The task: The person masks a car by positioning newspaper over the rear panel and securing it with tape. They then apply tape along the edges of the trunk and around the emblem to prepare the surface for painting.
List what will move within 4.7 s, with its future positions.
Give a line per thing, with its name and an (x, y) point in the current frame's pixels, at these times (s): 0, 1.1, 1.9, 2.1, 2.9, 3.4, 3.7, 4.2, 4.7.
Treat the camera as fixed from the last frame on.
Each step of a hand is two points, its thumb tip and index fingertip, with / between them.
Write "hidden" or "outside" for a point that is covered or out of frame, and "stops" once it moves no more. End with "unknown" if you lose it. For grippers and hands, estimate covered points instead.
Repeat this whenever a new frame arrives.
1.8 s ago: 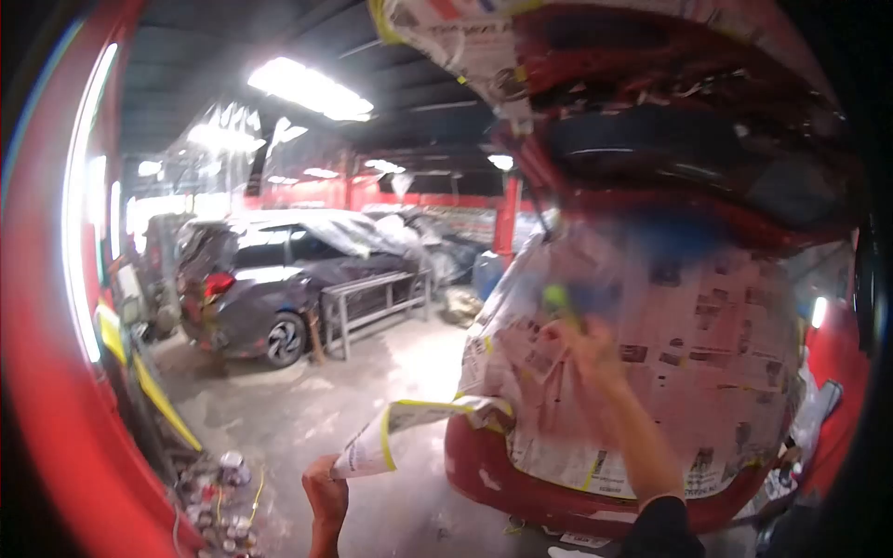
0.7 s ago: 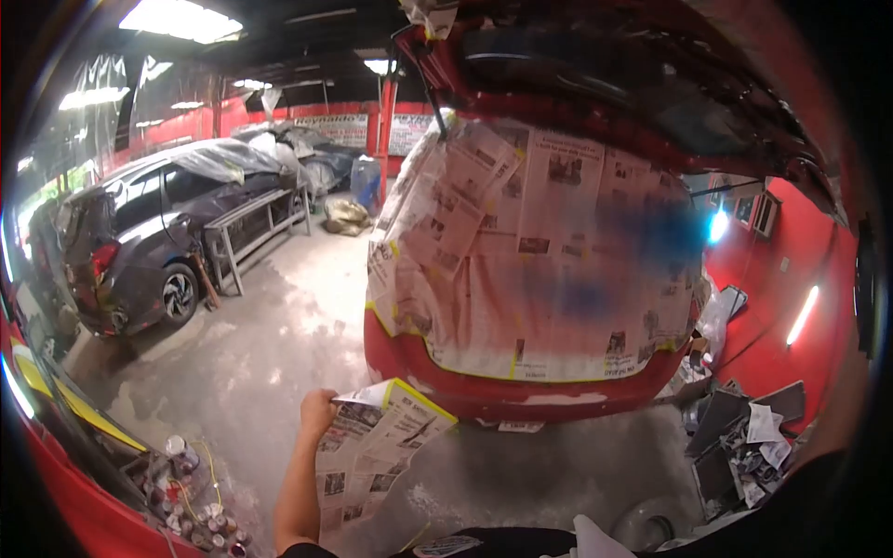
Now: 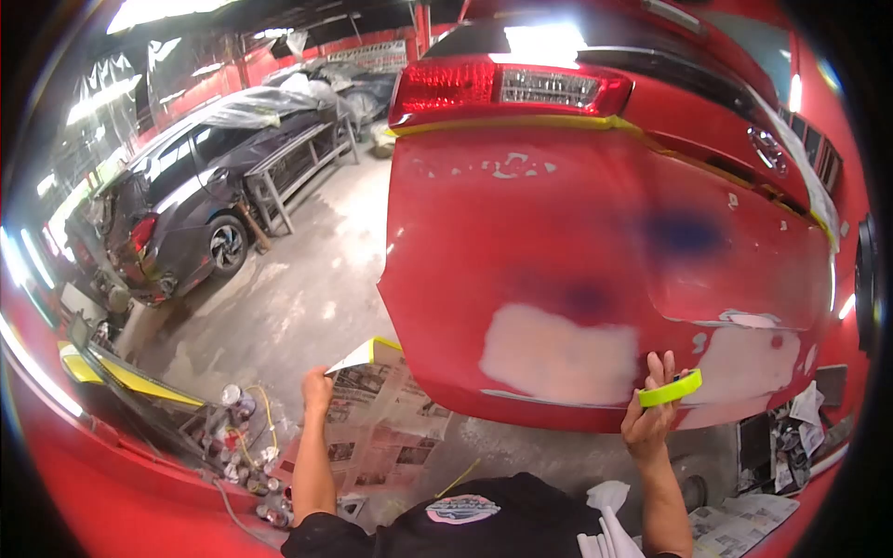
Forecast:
newspaper sheet with yellow taped edge: (377, 425) (327, 273) (304, 260) (267, 241) (403, 30) (573, 36) (593, 78) (582, 68) (586, 77)
yellow masking tape roll: (670, 389) (649, 222) (306, 108) (244, 141) hidden hidden hidden (707, 51) outside
left hand: (326, 376)/(330, 371) (283, 215)/(288, 210) (295, 188)/(295, 185) (330, 182)/(327, 181) (306, 69)/(295, 48) (536, 14)/outside (569, 46)/(566, 18) (576, 19)/(568, 0) (586, 34)/(572, 8)
right hand: (642, 389)/(647, 375) (639, 261)/(638, 230) (296, 123)/(283, 115) (268, 191)/(261, 172) outside (712, 38)/(715, 44) (711, 53)/(726, 61) (695, 55)/(693, 53) (651, 25)/(645, 14)

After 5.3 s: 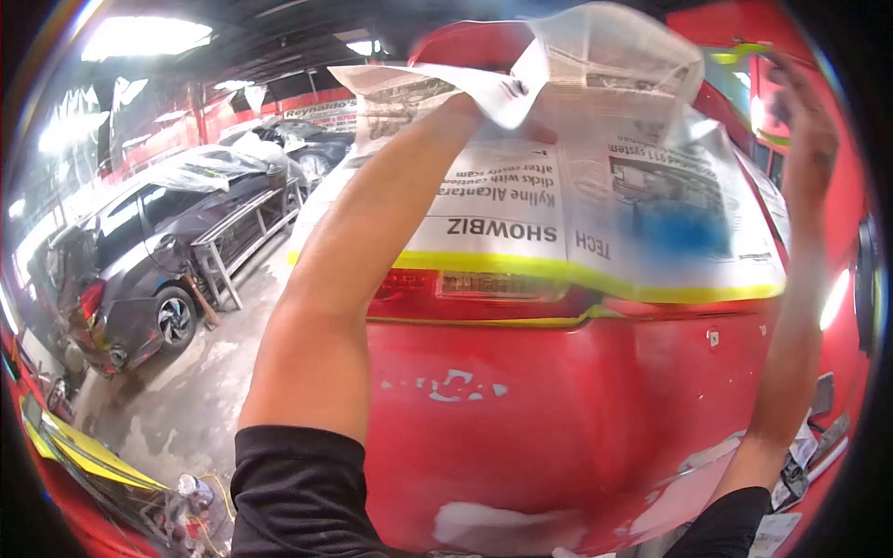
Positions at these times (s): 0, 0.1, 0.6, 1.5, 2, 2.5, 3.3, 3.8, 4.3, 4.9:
newspaper sheet with yellow taped edge: (559, 171) (560, 168) (540, 148) (518, 171) (465, 164) (437, 189) (524, 210) (477, 208) (434, 202) (424, 219)
yellow masking tape roll: (760, 91) (820, 112) (603, 77) (628, 102) (620, 103) (588, 100) (765, 297) (785, 292) (771, 296) (755, 317)

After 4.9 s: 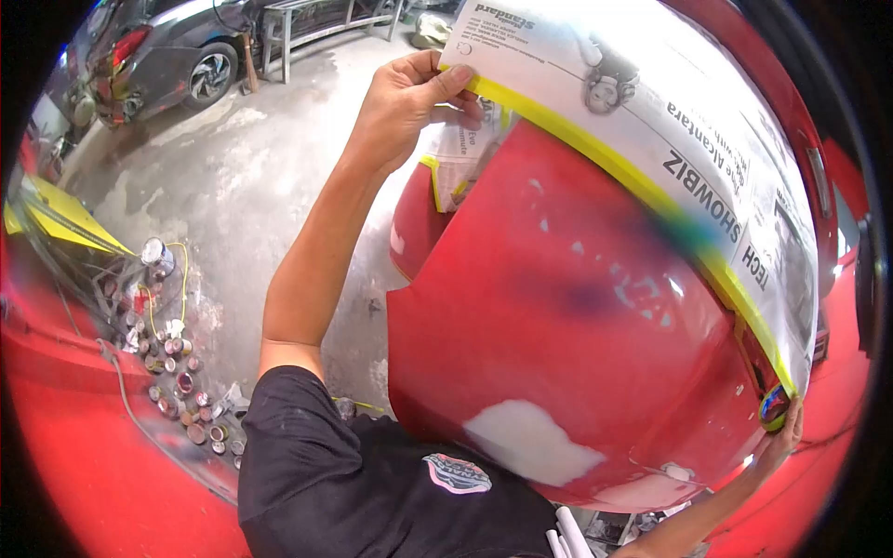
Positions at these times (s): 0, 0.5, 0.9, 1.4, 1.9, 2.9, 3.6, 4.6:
newspaper sheet with yellow taped edge: (691, 126) (712, 158) (720, 174) (708, 176) (685, 134) (724, 200) (767, 260) (785, 349)
left hand: (467, 68)/(474, 76) (463, 65)/(474, 65) (459, 69)/(469, 69) (464, 71)/(475, 72) (471, 69)/(482, 72) (485, 67)/(445, 30) (723, 289)/(729, 285) (738, 321)/(741, 316)
right hand: (797, 405)/(792, 396) (790, 403)/(787, 393) (783, 391)/(778, 380) (783, 384)/(775, 377) (781, 381)/(774, 374) (775, 383)/(778, 375) (773, 379)/(769, 374) (776, 416)/(774, 403)

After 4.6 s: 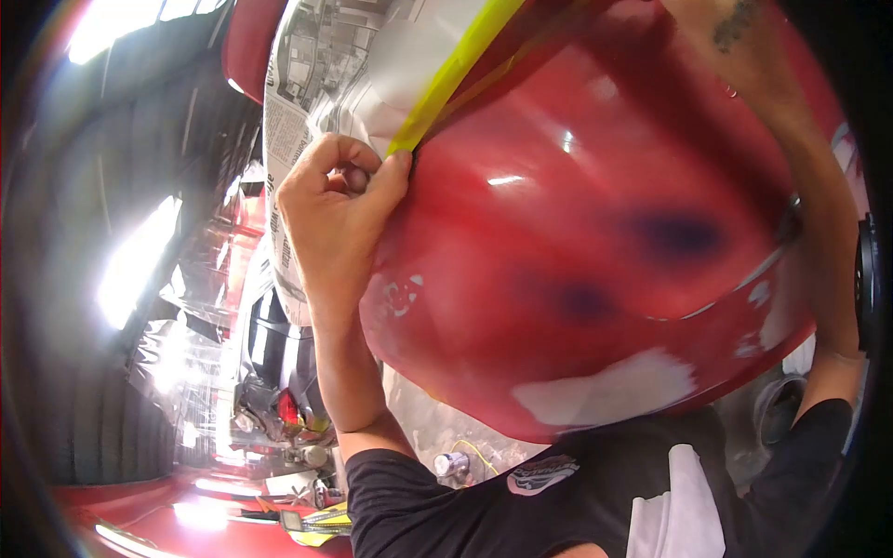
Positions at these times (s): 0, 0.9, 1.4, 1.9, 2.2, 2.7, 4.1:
newspaper sheet with yellow taped edge: (342, 91) (341, 65) (334, 64) (326, 73) (335, 54) (335, 43) (312, 25)
left hand: (399, 158)/(380, 170) (404, 152)/(380, 100) (401, 158)/(397, 108) (408, 141)/(372, 122) (417, 116)/(380, 105) (467, 90)/(447, 49) outside

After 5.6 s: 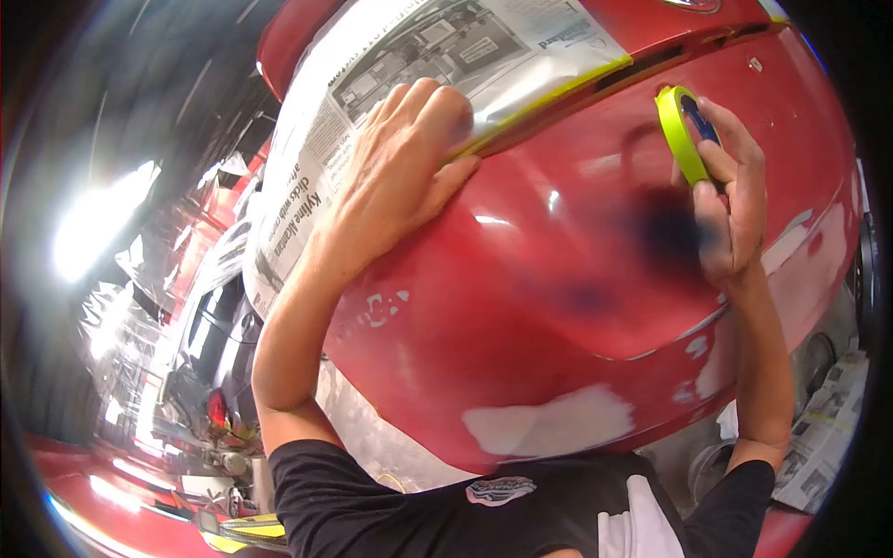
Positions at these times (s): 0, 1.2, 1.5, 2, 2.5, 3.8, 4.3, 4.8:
newspaper sheet with yellow taped edge: (370, 98) (265, 194) (265, 194) (265, 194) (265, 194) (406, 111) (436, 91) (444, 98)
yellow masking tape roll: (687, 135) (317, 275) (340, 47) (585, 261) (598, 276) outside stops
red car tailgate: (572, 202) (572, 202) (572, 202) (523, 245) (585, 221) (618, 100) stops
short yellow tape strip: hidden (309, 327) (222, 324) (321, 392) (374, 364) (269, 340) outside outside
left hand: (471, 163)/(455, 123) (327, 317)/(312, 320) (245, 332)/(228, 340) (348, 409)/(337, 401) (391, 374)/(381, 374) (293, 342)/(286, 343) outside outside
right hand: (713, 184)/(706, 116) (363, 298)/(302, 291) (384, 61)/(333, 46) (574, 318)/(547, 294) (579, 319)/(561, 303) (419, 1)/outside stops

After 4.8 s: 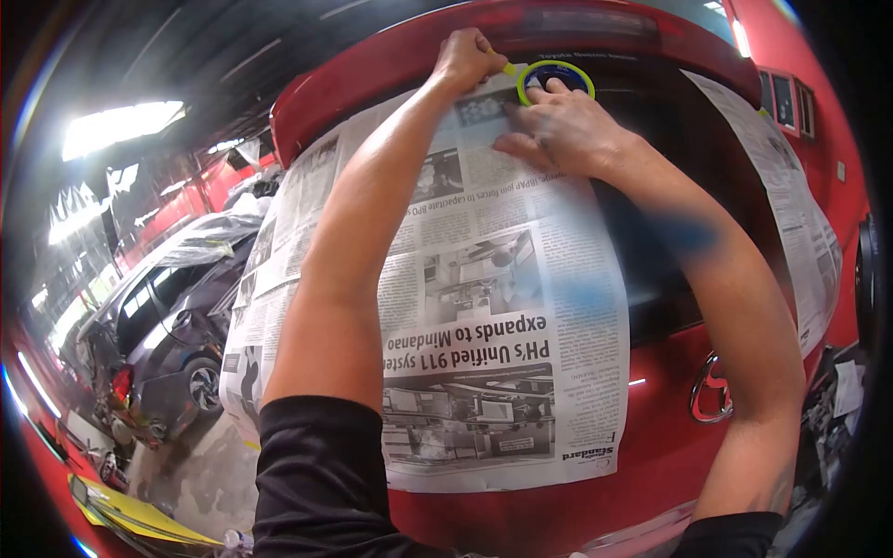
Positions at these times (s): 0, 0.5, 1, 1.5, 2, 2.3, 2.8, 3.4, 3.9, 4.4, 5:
newspaper sheet with yellow taped edge: (453, 272) (453, 275) (450, 273) (428, 252) stops
yellow masking tape roll: (555, 85) (556, 87) (554, 86) (511, 151) (303, 372) (304, 417) (285, 438) (283, 464) (287, 450) (291, 456) (321, 362)
left hand: (509, 63)/(490, 58) (503, 62)/(487, 49) (484, 75)/(504, 61) (455, 149)/(478, 103) (321, 407)/(322, 367) (321, 437)/(319, 399) (333, 474)/(315, 457) (317, 489)/(302, 478) (323, 488)/(306, 477) (278, 476)/(265, 437) (238, 481)/(225, 480)
right hand: (497, 145)/(522, 123) (502, 144)/(518, 112) (505, 137)/(521, 115) (555, 165)/(502, 91) (329, 383)/(318, 362) (318, 441)/(298, 430) (327, 470)/(316, 461) (331, 494)/(329, 489) (341, 482)/(344, 485) (325, 490)/(322, 471) (342, 400)/(334, 362)

